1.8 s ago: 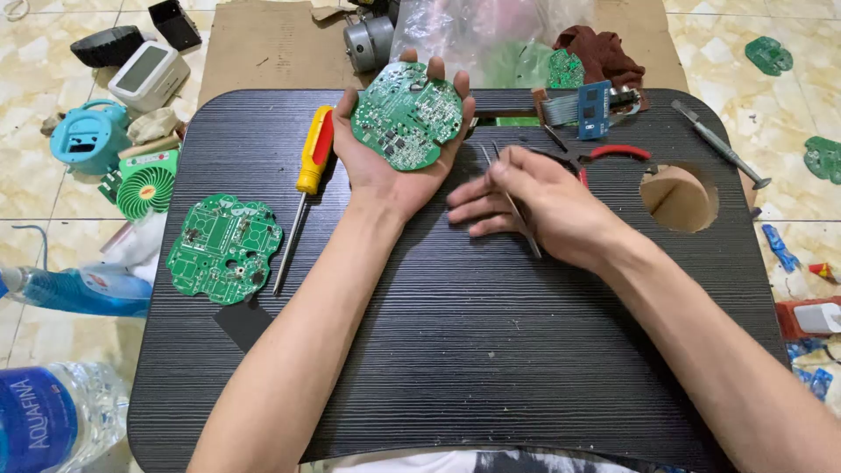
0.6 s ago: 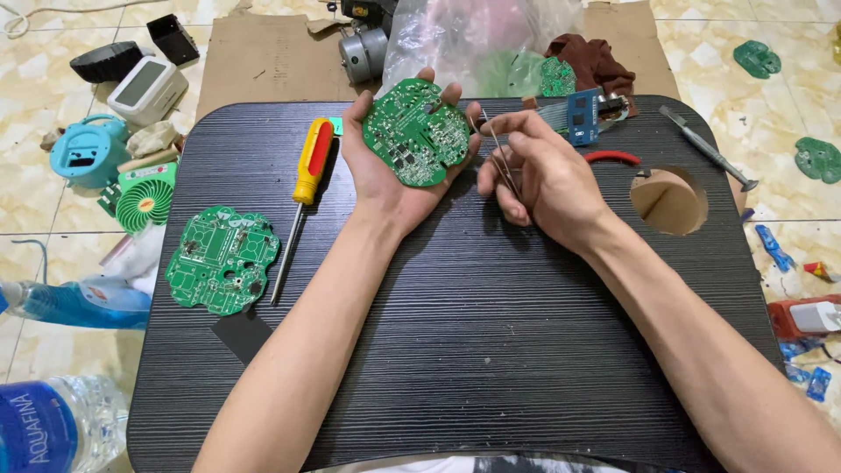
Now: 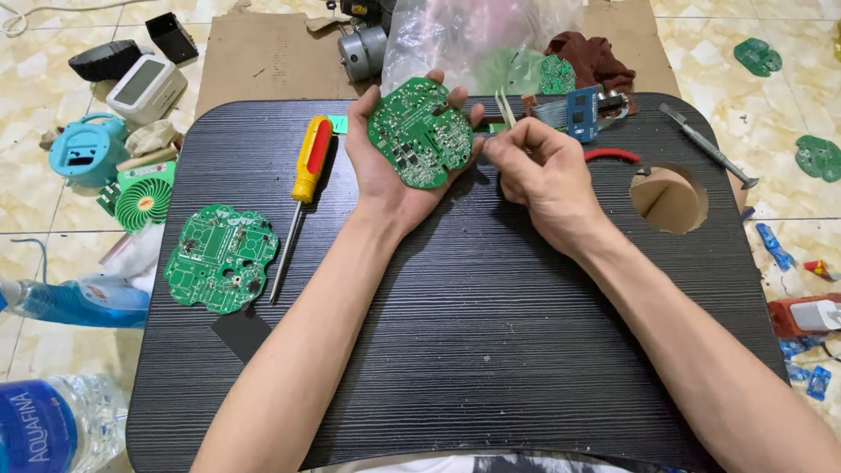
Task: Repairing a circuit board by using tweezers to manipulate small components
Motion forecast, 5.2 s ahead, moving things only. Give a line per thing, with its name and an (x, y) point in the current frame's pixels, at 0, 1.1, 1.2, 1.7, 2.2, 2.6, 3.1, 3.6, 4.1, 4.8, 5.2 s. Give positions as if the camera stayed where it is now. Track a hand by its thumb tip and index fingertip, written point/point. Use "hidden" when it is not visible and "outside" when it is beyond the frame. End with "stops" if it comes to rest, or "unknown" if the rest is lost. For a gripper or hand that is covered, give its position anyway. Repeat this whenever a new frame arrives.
green circuit board with small chips: (419, 133) (431, 214) (431, 215) (430, 212) (419, 213) (406, 202) (426, 209) stops
metal tweezers: (513, 131) (585, 89) (584, 89) (578, 82) (543, 125) (512, 143) (520, 199) (492, 212) stops
left hand: (379, 87)/(438, 75) (501, 144)/(504, 143) (500, 146)/(507, 140) (501, 143)/(503, 141) (490, 135)/(495, 134) (460, 104)/(460, 121) (505, 139)/(520, 126) (503, 127)/(508, 117) (501, 121)/(509, 113) (496, 126)/(506, 115) (497, 130)/(506, 115)
right hand: (489, 141)/(505, 158) (509, 123)/(549, 105) (507, 120)/(546, 107) (503, 118)/(542, 98) (496, 129)/(518, 116) (609, 85)/(546, 157) (526, 106)/(541, 187) (516, 123)/(492, 208) (520, 122)/(494, 200) stops

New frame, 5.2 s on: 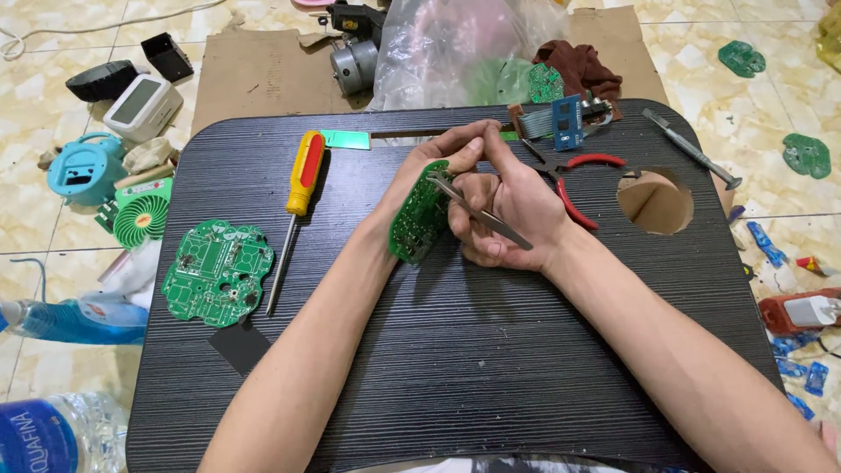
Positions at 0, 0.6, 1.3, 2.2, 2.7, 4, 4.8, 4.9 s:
green circuit board with small chips: (419, 213) (419, 212) (417, 213) (408, 204) (447, 165) (422, 152) stops
metal tweezers: (481, 213) (481, 212) (478, 213) (484, 162) (534, 124) (502, 168) stops
left hand: (484, 139)/(492, 125) (476, 132)/(489, 129) (475, 135)/(487, 126) (376, 103)/(436, 101) (407, 97)/(489, 115) (377, 105)/(446, 99) stops
right hand: (503, 129)/(477, 205) (503, 128)/(476, 203) (499, 128)/(476, 201) (448, 197)/(466, 170) (492, 151)/(515, 137) (493, 168)/(486, 149) (480, 167)/(497, 178) (481, 171)/(497, 179)

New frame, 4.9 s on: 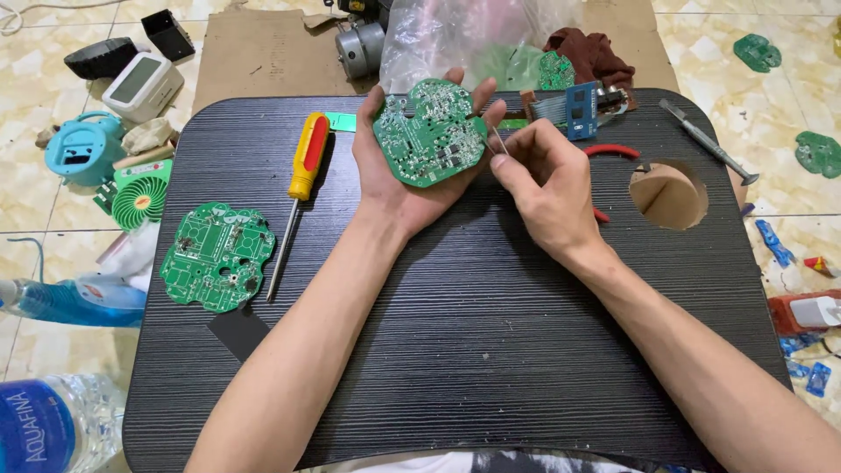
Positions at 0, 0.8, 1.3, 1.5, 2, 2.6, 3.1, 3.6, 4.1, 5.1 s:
green circuit board with small chips: (428, 133) (436, 139) (449, 147) (451, 147) (457, 148) (452, 148) (456, 148) (449, 145) (441, 142) (421, 129)
metal tweezers: (510, 156) (502, 173) (509, 172) (509, 170) (510, 165) (507, 163) (509, 165) (504, 171) (502, 172) (502, 180)
left hand: (383, 86)/(459, 73) (413, 73)/(475, 95) (439, 81)/(504, 111) (440, 84)/(505, 107) (451, 92)/(505, 106) (443, 86)/(500, 104) (447, 92)/(500, 104) (436, 100)/(492, 97) (422, 96)/(480, 87) (371, 80)/(455, 79)
right hand: (494, 156)/(510, 164) (481, 177)/(494, 183) (486, 180)/(504, 188) (486, 178)/(510, 186) (492, 173)/(507, 178) (485, 172)/(506, 170) (489, 175)/(507, 177) (471, 168)/(500, 176) (467, 164)/(494, 175) (479, 167)/(480, 156)

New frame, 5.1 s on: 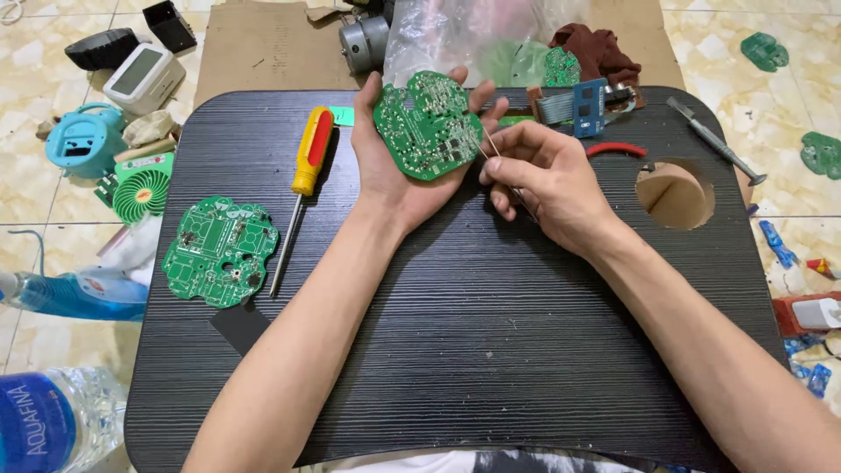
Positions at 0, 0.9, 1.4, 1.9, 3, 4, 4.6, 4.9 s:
green circuit board with small chips: (427, 125) (442, 131) (449, 119) (409, 104) (431, 114) (439, 123) stops
metal tweezers: (509, 177) (514, 165) (516, 169) (530, 270) (528, 163) (559, 149) (527, 182) (519, 178)
left hand: (377, 74)/(463, 74) (402, 69)/(466, 72) (391, 71)/(440, 74) (360, 63)/(414, 52) (390, 67)/(449, 64) (383, 74)/(455, 72) (393, 86)/(449, 66) (387, 92)/(440, 62)
right hand: (485, 164)/(486, 153) (479, 147)/(513, 148) (485, 137)/(511, 138) (467, 252)/(470, 298) (538, 121)/(489, 136) (563, 109)/(513, 142) (489, 158)/(470, 161) (489, 157)/(473, 148)

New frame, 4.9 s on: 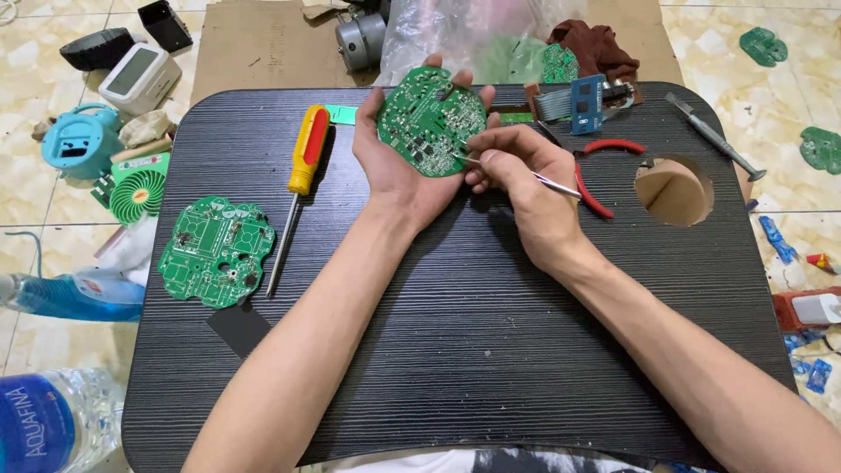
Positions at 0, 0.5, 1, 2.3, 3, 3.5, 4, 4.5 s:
right hand: (487, 154)/(471, 146) (481, 153)/(471, 149) (476, 163)/(466, 159) (476, 152)/(473, 144) (471, 155)/(476, 152) (476, 149)/(487, 152) (478, 148)/(486, 149) (474, 152)/(480, 153)

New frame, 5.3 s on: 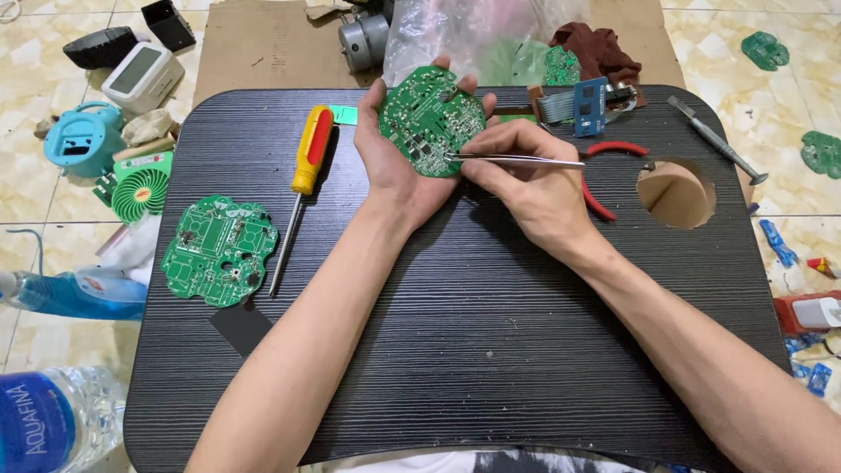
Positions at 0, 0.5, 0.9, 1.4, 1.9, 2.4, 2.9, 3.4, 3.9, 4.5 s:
metal tweezers: (516, 160) (513, 162) (517, 161) (520, 162) (531, 157) (527, 153) (515, 168) (512, 175) (506, 179) (502, 177)
left hand: (383, 80)/(442, 63) (390, 77)/(453, 66) (391, 78)/(455, 68) (389, 79)/(450, 68) (380, 83)/(438, 58) (377, 83)/(435, 60) (385, 86)/(443, 61) (396, 79)/(456, 74) (389, 87)/(445, 69) (385, 96)/(435, 74)
right hand: (463, 162)/(473, 153) (463, 163)/(466, 151) (465, 159)/(471, 155) (466, 160)/(474, 152) (479, 149)/(486, 144) (491, 137)/(486, 138) (477, 139)/(470, 154) (470, 159)/(468, 152) (466, 157)/(463, 157) (466, 150)/(462, 157)

